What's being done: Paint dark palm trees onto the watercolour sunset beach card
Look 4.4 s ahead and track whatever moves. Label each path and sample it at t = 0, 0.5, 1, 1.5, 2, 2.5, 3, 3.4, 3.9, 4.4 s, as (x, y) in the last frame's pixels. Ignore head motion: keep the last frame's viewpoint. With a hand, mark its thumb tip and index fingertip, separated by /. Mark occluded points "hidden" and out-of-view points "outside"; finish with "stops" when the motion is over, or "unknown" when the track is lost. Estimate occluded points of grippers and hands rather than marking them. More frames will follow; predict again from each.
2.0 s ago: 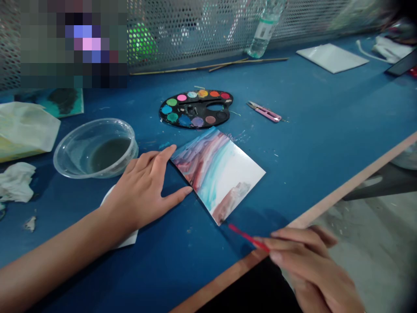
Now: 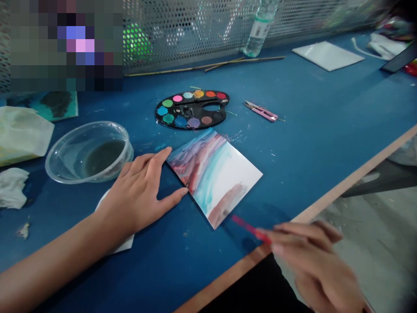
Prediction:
thin red paintbrush: hidden (272, 203) (262, 207) (98, 158) (82, 138) (213, 90) (220, 87) (226, 94) (217, 105) (228, 112)
left hand: (181, 184)/(168, 149) (182, 186)/(169, 149) (183, 186)/(167, 149) (184, 189)/(168, 152) (182, 189)/(166, 154) (81, 68)/(69, 46) (88, 71)/(75, 51) (18, 13)/(27, 10) (172, 237)/(176, 226) (196, 204)/(168, 153)

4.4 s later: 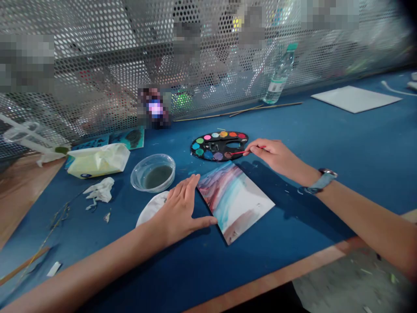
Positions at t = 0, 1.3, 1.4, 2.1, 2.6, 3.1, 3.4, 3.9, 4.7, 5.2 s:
thin red paintbrush: (246, 151) (280, 238) (286, 220) (261, 256) (280, 230) (281, 247) (294, 227) (292, 237) (293, 240) (303, 225)
right hand: (249, 146)/(246, 154) (304, 251)/(281, 244) (303, 249)/(282, 240) (299, 255)/(273, 250) (301, 256)/(278, 250) (307, 276)/(282, 270) (316, 253)/(294, 241) (322, 251)/(298, 244) (327, 248)/(302, 242) (326, 247)/(304, 237)

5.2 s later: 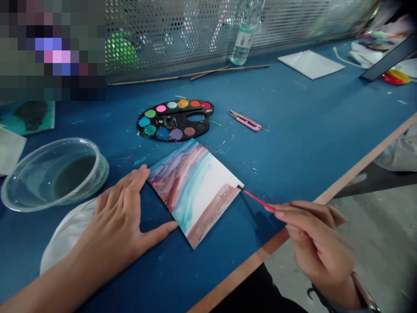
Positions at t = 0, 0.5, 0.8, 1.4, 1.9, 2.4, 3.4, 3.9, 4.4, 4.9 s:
thin red paintbrush: (269, 208) (273, 198) (269, 190) (269, 188) (258, 197) (248, 222) (269, 191) (278, 194) (248, 235) (214, 131)
left hand: (170, 220)/(147, 167) (168, 221)/(146, 168) (168, 221)/(146, 168) (173, 216)/(160, 173) (173, 217)/(158, 172) (169, 221)/(147, 169) stops
right hand: (290, 228)/(270, 223) (293, 223)/(272, 218) (288, 212)/(269, 207) (283, 206)/(266, 201) (279, 214)/(261, 209) (277, 223)/(258, 217) (289, 206)/(272, 200) (293, 214)/(275, 206) (277, 234)/(256, 229) (228, 135)/(215, 142)

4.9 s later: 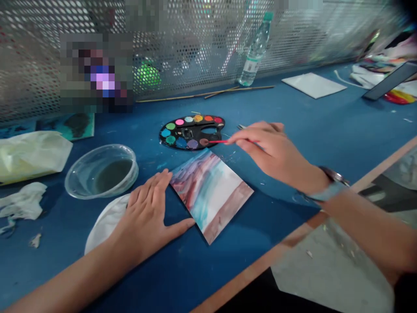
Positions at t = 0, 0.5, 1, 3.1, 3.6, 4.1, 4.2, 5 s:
thin red paintbrush: (229, 142) (219, 138) (273, 209) (257, 259) (271, 204) (233, 181) (149, 177) (95, 174)
left hand: (191, 216)/(170, 173) (192, 217)/(172, 176) (190, 214)/(170, 174) (191, 217)/(170, 172) (191, 218)/(169, 175) (195, 222)/(173, 178) (196, 222)/(173, 179) (199, 226)/(175, 178)
right hand: (242, 145)/(229, 151) (225, 132)/(218, 140) (292, 225)/(274, 216) (292, 255)/(269, 254) (289, 220)/(274, 212) (234, 192)/(211, 191) (163, 180)/(151, 186) (90, 165)/(103, 175)

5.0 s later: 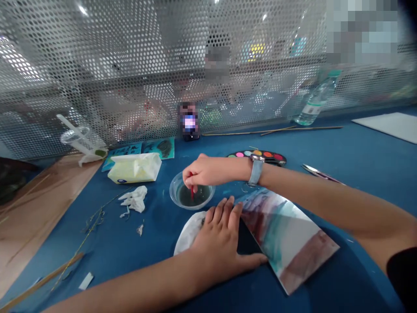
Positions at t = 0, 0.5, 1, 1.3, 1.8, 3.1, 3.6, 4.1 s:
thin red paintbrush: (192, 186) (196, 172) (199, 177) (200, 178) (198, 176) (222, 217) (221, 228) (238, 226)
left hand: (271, 263)/(239, 203) (271, 262)/(239, 203) (270, 260)/(240, 203) (270, 260)/(240, 203) (268, 260)/(239, 199) outside outside outside
right hand: (190, 179)/(196, 188) (193, 167)/(197, 175) (194, 173)/(201, 181) (186, 177)/(197, 186) (188, 170)/(197, 180) (224, 219)/(221, 227) (231, 228)/(223, 235) (245, 240)/(240, 251)

